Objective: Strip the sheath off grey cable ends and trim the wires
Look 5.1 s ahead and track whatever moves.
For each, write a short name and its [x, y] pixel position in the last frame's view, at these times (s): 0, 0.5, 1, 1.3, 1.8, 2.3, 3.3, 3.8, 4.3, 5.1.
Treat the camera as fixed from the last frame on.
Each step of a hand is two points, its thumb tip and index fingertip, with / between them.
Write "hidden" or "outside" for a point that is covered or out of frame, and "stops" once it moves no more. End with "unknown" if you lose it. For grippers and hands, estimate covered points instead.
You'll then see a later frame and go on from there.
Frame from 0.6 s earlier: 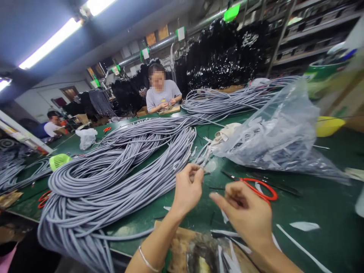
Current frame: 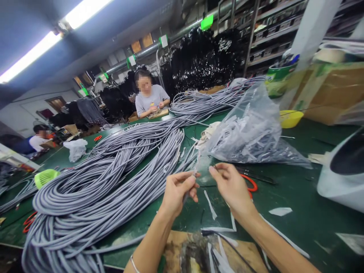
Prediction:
grey cable: [193, 176] [199, 178] [190, 175] [195, 175] [193, 176] [201, 178] [194, 176] [200, 181] [194, 177] [196, 181]
small dark blade tool: hidden hidden hidden hidden hidden hidden [228, 184] [236, 181] hidden hidden
left hand: [200, 177]/[200, 176] [202, 179]/[203, 178] [192, 173]/[198, 175] [196, 172]/[198, 186] [193, 171]/[193, 183] [203, 177]/[199, 176] [199, 180]/[197, 188] [201, 183]/[201, 184] [192, 178]/[195, 182] [192, 180]/[197, 186]
right hand: [207, 166]/[208, 171] [206, 175]/[203, 186] [204, 190]/[200, 192] [208, 176]/[207, 180] [201, 197]/[200, 204] [201, 176]/[204, 174] [202, 177]/[201, 172] [203, 180]/[210, 173] [220, 177]/[228, 171] [209, 180]/[209, 185]

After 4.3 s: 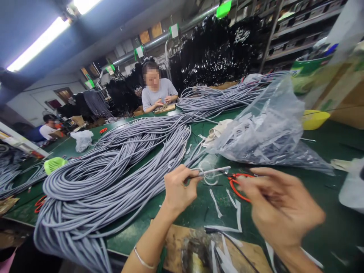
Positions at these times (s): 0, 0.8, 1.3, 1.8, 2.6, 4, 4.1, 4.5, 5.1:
grey cable: [200, 174] [203, 178] [210, 179] [212, 178] [189, 170] [205, 179] [202, 173] [167, 164] [188, 170]
small dark blade tool: hidden hidden hidden hidden hidden [225, 195] [224, 197] [212, 215] [227, 187]
left hand: [198, 175]/[201, 179] [199, 177]/[203, 183] [206, 181]/[210, 178] [203, 186]/[209, 197] [200, 168]/[188, 179] [221, 197]/[213, 175] [206, 176]/[205, 173] [174, 156]/[173, 160] [193, 167]/[191, 170]
right hand: [231, 176]/[240, 170] [217, 178]/[216, 183] [218, 174]/[215, 188] [241, 162]/[242, 177] [209, 184]/[213, 180] [212, 181]/[204, 188] [209, 184]/[203, 192] [203, 198]/[196, 206] [205, 178]/[205, 185]

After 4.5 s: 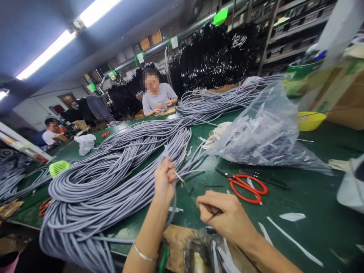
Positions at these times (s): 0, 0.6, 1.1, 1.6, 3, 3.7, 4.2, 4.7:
grey cable: [169, 165] [190, 171] [209, 178] [199, 180] [205, 183] [218, 192] [210, 190] [213, 194]
small dark blade tool: [213, 215] [227, 188] [222, 185] [217, 182] [218, 184] [223, 182] [226, 181] [238, 178]
left hand: [175, 158]/[175, 162] [194, 168]/[192, 171] [206, 178]/[212, 183] [204, 176]/[212, 173] [206, 180]/[213, 175] [217, 192]/[226, 184] [213, 189]/[217, 191] [215, 187]/[218, 194]
right hand: [204, 198]/[197, 206] [206, 179]/[206, 185] [218, 172]/[215, 175] [218, 176]/[210, 184] [216, 184]/[217, 202] [244, 168]/[236, 179] [220, 179]/[217, 187] [220, 178]/[220, 187]

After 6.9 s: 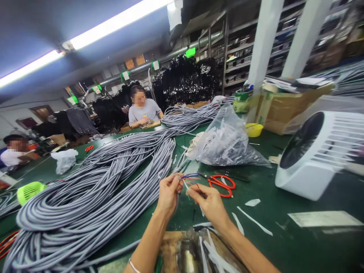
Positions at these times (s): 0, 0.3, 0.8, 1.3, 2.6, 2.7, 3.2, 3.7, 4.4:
red-handled scissors: [218, 184] [218, 184] [209, 182] [215, 181] [224, 174] [212, 185] [209, 188] [232, 169] [204, 178]
grey cable: [181, 178] [179, 175] [172, 174] [173, 180] [182, 195] [181, 193] [188, 198] [179, 200] [186, 181]
small dark blade tool: [200, 193] [203, 201] [209, 213] stops
left hand: [182, 174]/[184, 177] [181, 177]/[184, 172] [175, 179]/[178, 174] [178, 180]/[176, 170] [188, 195]/[193, 198] [188, 195]/[190, 198] [186, 196]/[197, 202] [186, 201]/[190, 209] [192, 180]/[196, 181]
right hand: [187, 188]/[187, 198] [204, 199]/[200, 196] [210, 180]/[206, 179] [204, 181]/[210, 182] [208, 177]/[215, 181] [202, 187]/[208, 191] [203, 192]/[211, 200] [213, 163]/[221, 174] [191, 180]/[202, 184]

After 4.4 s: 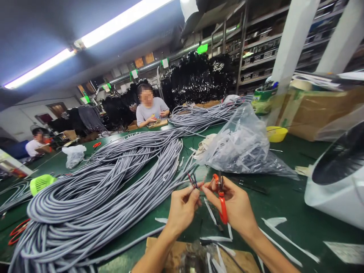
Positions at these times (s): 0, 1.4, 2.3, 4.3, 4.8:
red-handled scissors: [221, 194] [218, 192] [212, 210] [222, 207] [222, 207]
grey cable: [195, 188] [182, 187] [186, 196] [147, 184] outside
left hand: [201, 188]/[206, 188] [187, 186]/[186, 190] [189, 197]/[195, 205] [143, 170]/[152, 179] outside
right hand: [200, 187]/[212, 193] [201, 188]/[211, 191] [205, 200]/[210, 210] unknown

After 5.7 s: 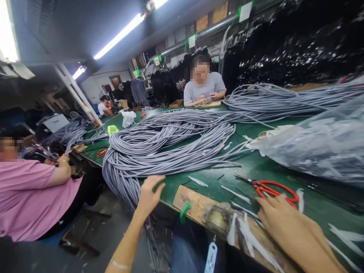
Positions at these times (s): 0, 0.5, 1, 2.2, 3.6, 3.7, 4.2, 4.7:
grey cable: hidden [164, 168] [192, 140] [242, 161] [251, 165] [252, 165] [249, 166] [246, 163]
left hand: [162, 183]/[165, 178] [170, 171]/[170, 172] [186, 148]/[192, 138] [243, 160]/[249, 160] [250, 165]/[252, 166] [251, 166]/[253, 168] [248, 166]/[252, 168] [246, 163]/[249, 165]

